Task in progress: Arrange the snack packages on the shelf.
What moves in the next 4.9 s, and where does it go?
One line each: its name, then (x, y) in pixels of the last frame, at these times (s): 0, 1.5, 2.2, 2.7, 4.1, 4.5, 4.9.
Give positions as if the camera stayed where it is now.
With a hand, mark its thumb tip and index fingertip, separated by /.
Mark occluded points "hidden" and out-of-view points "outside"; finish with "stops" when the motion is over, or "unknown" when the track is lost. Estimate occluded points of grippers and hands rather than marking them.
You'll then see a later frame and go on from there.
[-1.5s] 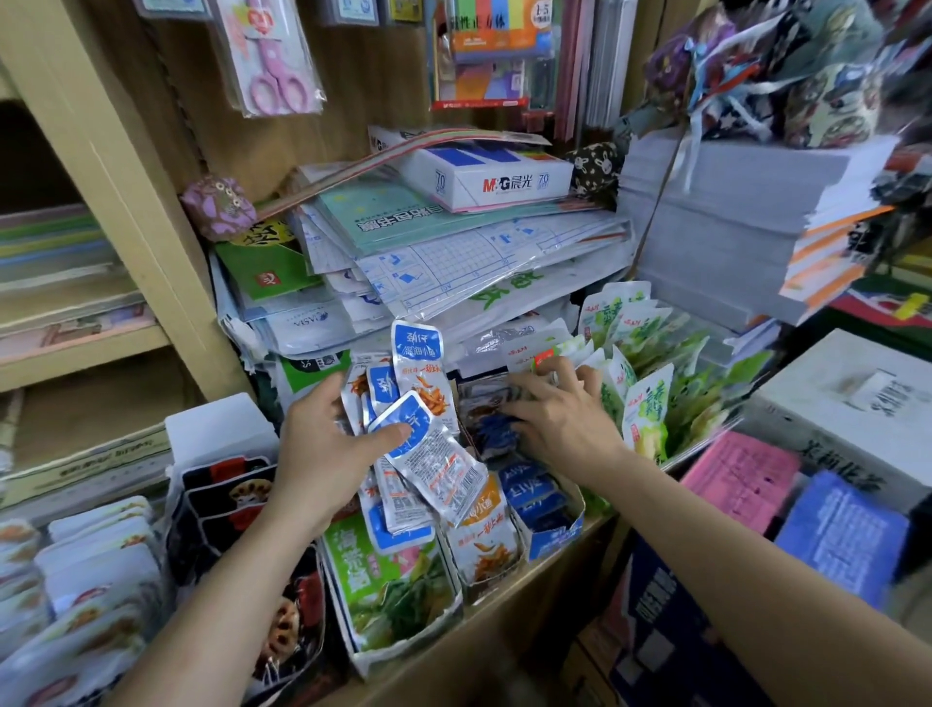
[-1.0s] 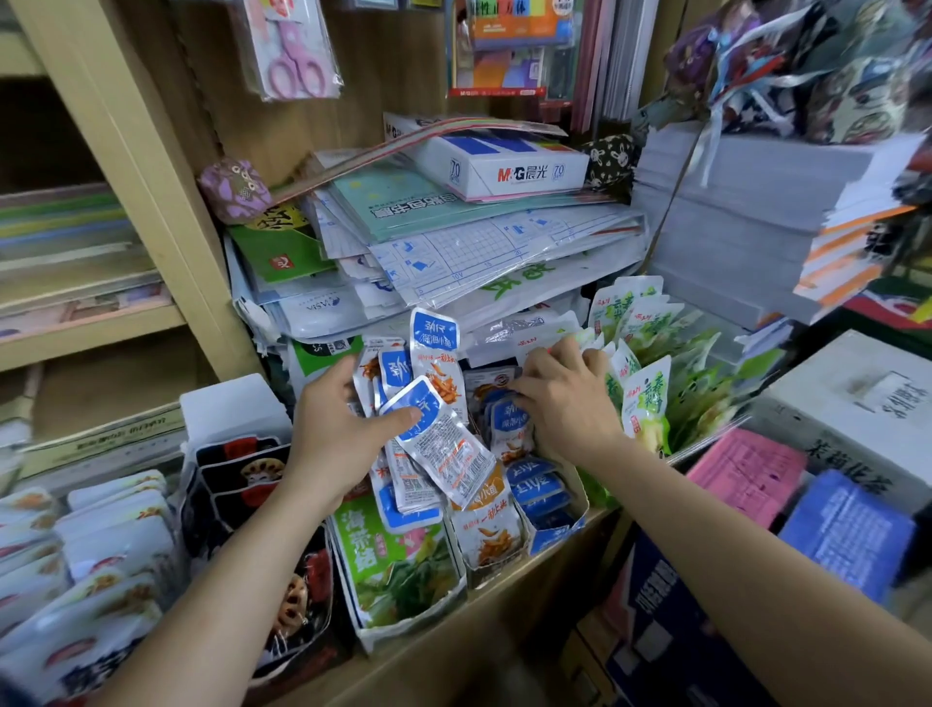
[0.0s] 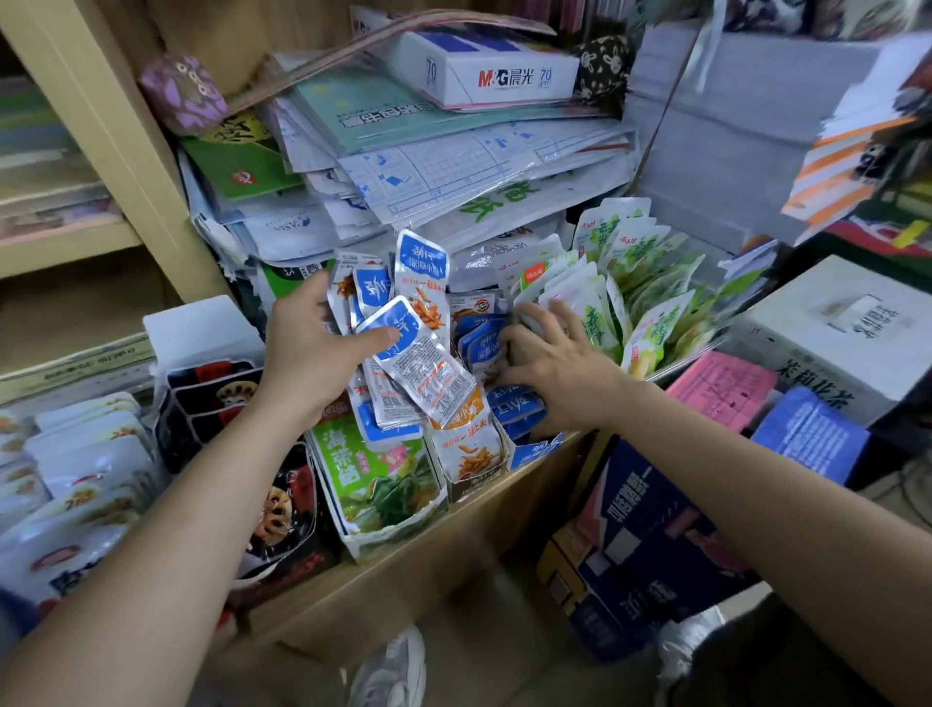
stack of blue-and-white snack packets: (379, 361) (395, 373) (404, 374) (405, 361) (391, 359) (392, 350) (386, 336)
small bunch of blue-and-white snack packets: (425, 335) (448, 334) (455, 337) (544, 312) (496, 319) (497, 338) (506, 335)
left hand: (396, 333)/(367, 285) (428, 323)/(389, 265) (434, 324)/(389, 279) (414, 327)/(383, 290) (410, 324)/(357, 265) (406, 314)/(355, 266) (396, 307)/(361, 272)
right hand: (527, 441)/(502, 385) (500, 343)/(499, 323) (472, 382)/(489, 350) (584, 325)/(582, 322) (517, 294)/(469, 273) (494, 322)/(494, 319) (505, 303)/(491, 300)

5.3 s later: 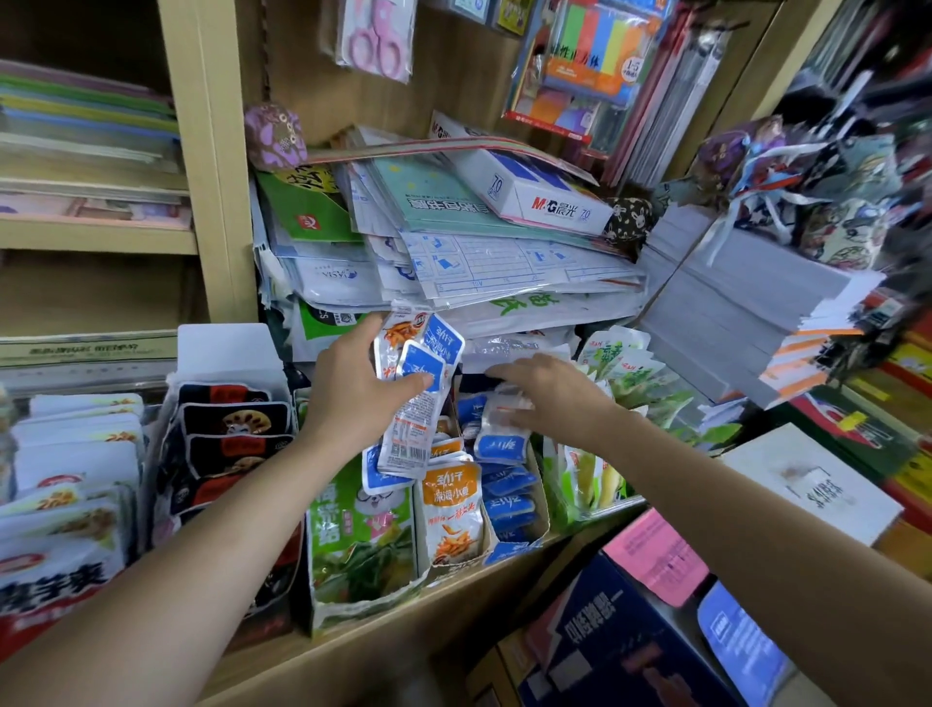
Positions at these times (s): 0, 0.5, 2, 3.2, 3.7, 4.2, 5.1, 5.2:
stack of blue-and-white snack packets: (412, 401) (411, 398) (409, 401) (408, 408) (411, 407) (489, 420) (522, 411) (532, 416)
left hand: (430, 374)/(402, 329) (428, 373)/(399, 324) (427, 374)/(392, 324) (432, 383)/(403, 342) (433, 383)/(405, 339) (495, 394)/(478, 351) (519, 417)/(525, 393) (523, 422)/(532, 395)
right hand: (502, 418)/(486, 369) (511, 437)/(519, 435) (505, 406)/(494, 408) (519, 407)/(512, 376) (497, 395)/(488, 387) (515, 434)/(519, 387) (512, 425)/(520, 394) (521, 428)/(531, 396)

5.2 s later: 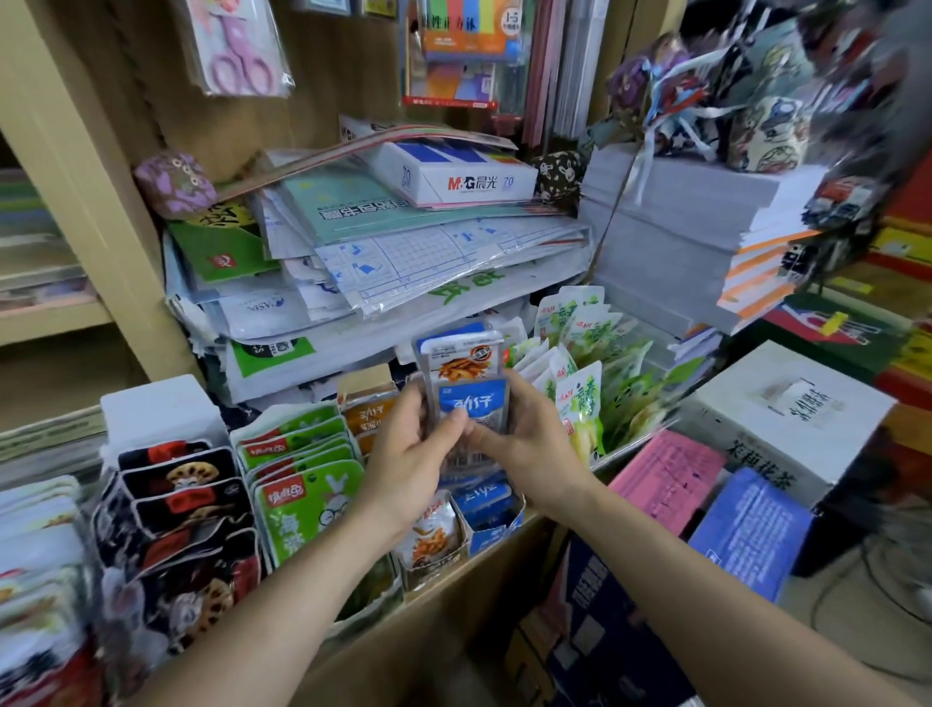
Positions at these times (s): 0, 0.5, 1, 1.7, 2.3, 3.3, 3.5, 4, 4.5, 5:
stack of blue-and-white snack packets: (467, 404) (665, 433) (661, 467) (560, 431) (562, 436) (529, 492) (512, 494) (485, 456) (470, 461) (486, 450)
left hand: (460, 411)/(463, 382) (645, 440)/(651, 410) (654, 478)/(652, 437) (551, 423)/(540, 401) (490, 503)/(470, 458) (468, 431)/(466, 432) (448, 399)/(446, 404) (445, 399)/(442, 402) (460, 425)/(457, 390) (468, 463)/(456, 388)
right hand: (457, 418)/(464, 383) (647, 455)/(648, 412) (644, 492)/(656, 437) (571, 467)/(571, 430) (581, 449)/(585, 427) (565, 502)/(552, 471) (547, 504)/(532, 474) (529, 462)/(507, 445) (512, 448)/(489, 440) (504, 465)/(496, 423)

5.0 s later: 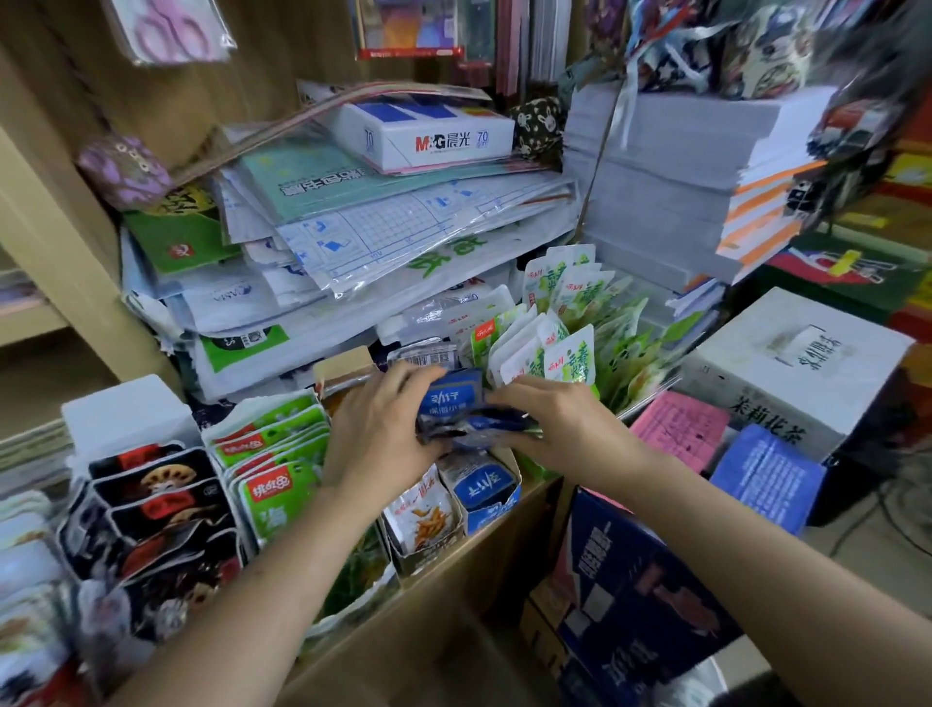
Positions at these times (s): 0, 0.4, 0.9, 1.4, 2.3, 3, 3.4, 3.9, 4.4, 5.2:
stack of blue-and-white snack packets: (473, 427) (455, 436) (465, 451) (457, 440) (474, 459) (469, 446) (468, 437) (464, 442) (470, 452) (464, 453)
left hand: (457, 442)/(438, 365) (473, 466)/(453, 383) (447, 460)/(444, 457) (447, 447)/(444, 429) (464, 447)/(475, 400) (438, 441)/(444, 410) (450, 410)/(446, 395) (430, 401)/(449, 390) (485, 432)/(477, 410) (451, 408)/(449, 421)
right hand: (492, 442)/(481, 399) (484, 455)/(470, 451) (492, 463)/(493, 458) (490, 446)/(487, 446) (516, 491)/(502, 451) (504, 486)/(496, 418) (495, 429)/(489, 425) (503, 424)/(498, 421) (506, 429)/(496, 425) (473, 458)/(472, 422)

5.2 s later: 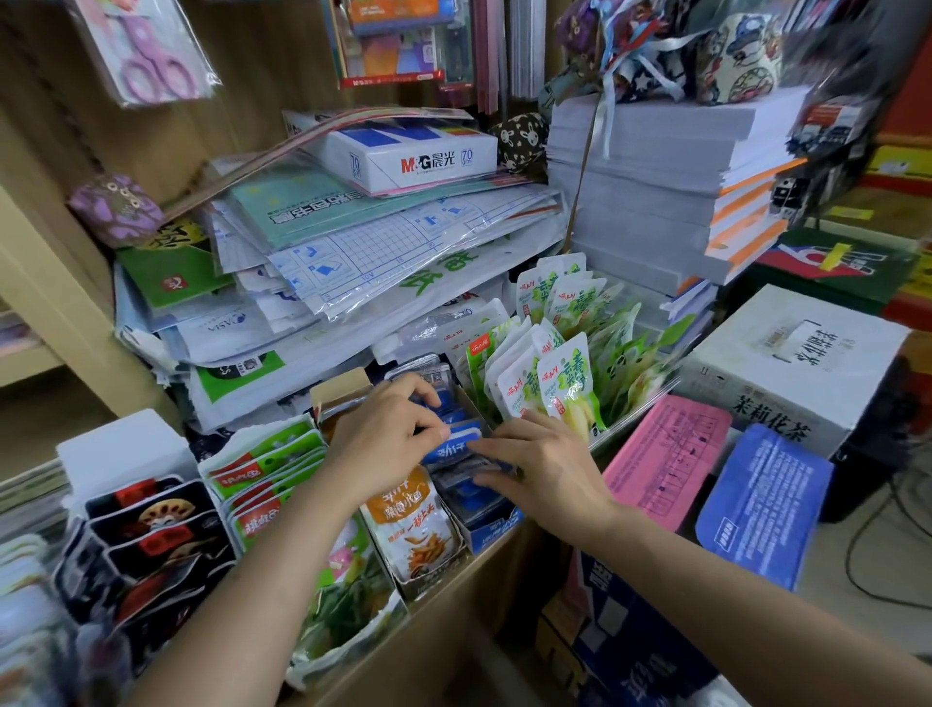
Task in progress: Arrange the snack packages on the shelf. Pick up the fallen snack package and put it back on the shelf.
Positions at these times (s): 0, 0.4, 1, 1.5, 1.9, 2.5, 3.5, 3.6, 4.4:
left hand: (451, 425)/(449, 439) (451, 447)/(449, 451) (432, 450)/(443, 433) (443, 432)/(449, 430) (428, 396)/(436, 382) (421, 415)/(435, 384) outside outside outside
right hand: (476, 474)/(472, 438) (485, 471)/(489, 479) (486, 470)/(472, 418) (479, 475)/(465, 444) (483, 480)/(465, 438) (504, 509)/(484, 449) outside outside outside

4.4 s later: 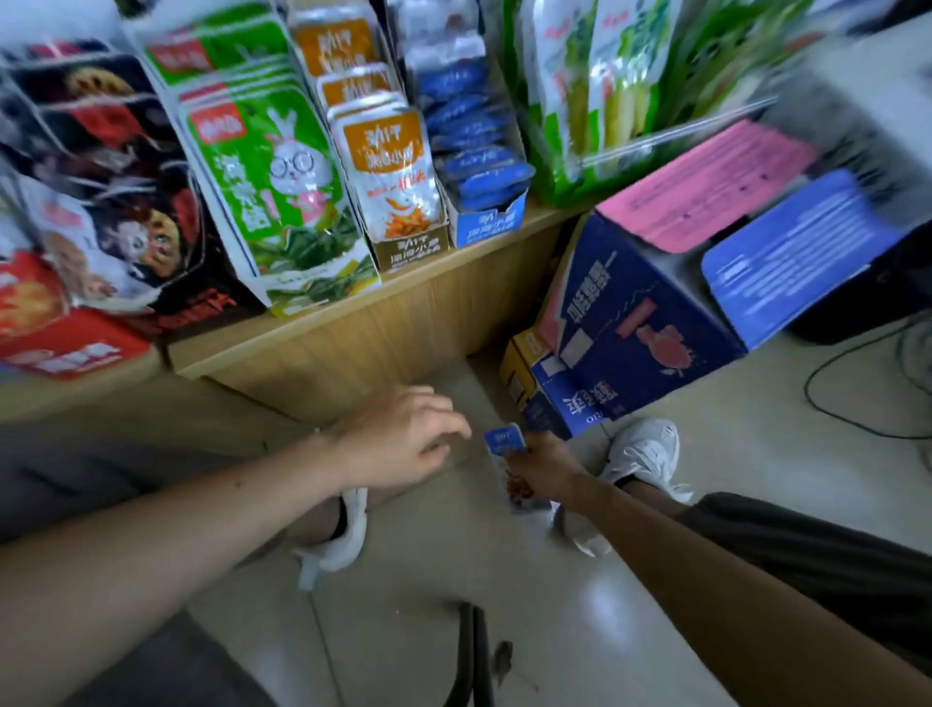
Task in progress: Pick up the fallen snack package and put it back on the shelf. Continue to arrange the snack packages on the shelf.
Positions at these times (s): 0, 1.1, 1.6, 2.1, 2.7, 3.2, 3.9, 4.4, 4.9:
single blue-and-white snack packet: (515, 468) outside (424, 23) outside hidden hidden hidden hidden hidden
orange-and-white snack packets: (390, 172) (390, 172) (390, 172) (390, 172) (390, 172) (400, 177) (416, 181) (399, 166) (387, 159)
left hand: (447, 444)/(465, 437) (414, 222)/(389, 107) (408, 219)/(384, 104) (406, 214)/(385, 103) (402, 191)/(380, 94) (411, 150)/(359, 63) (421, 222)/(399, 137) (407, 199)/(398, 83) (322, 59)/(336, 40)
right hand: (508, 450)/(509, 457) outside (483, 47)/(459, 31) outside (447, 78)/(423, 31) (435, 146)/(421, 77) (451, 228)/(461, 163) (429, 207)/(407, 72) (404, 202)/(405, 140)

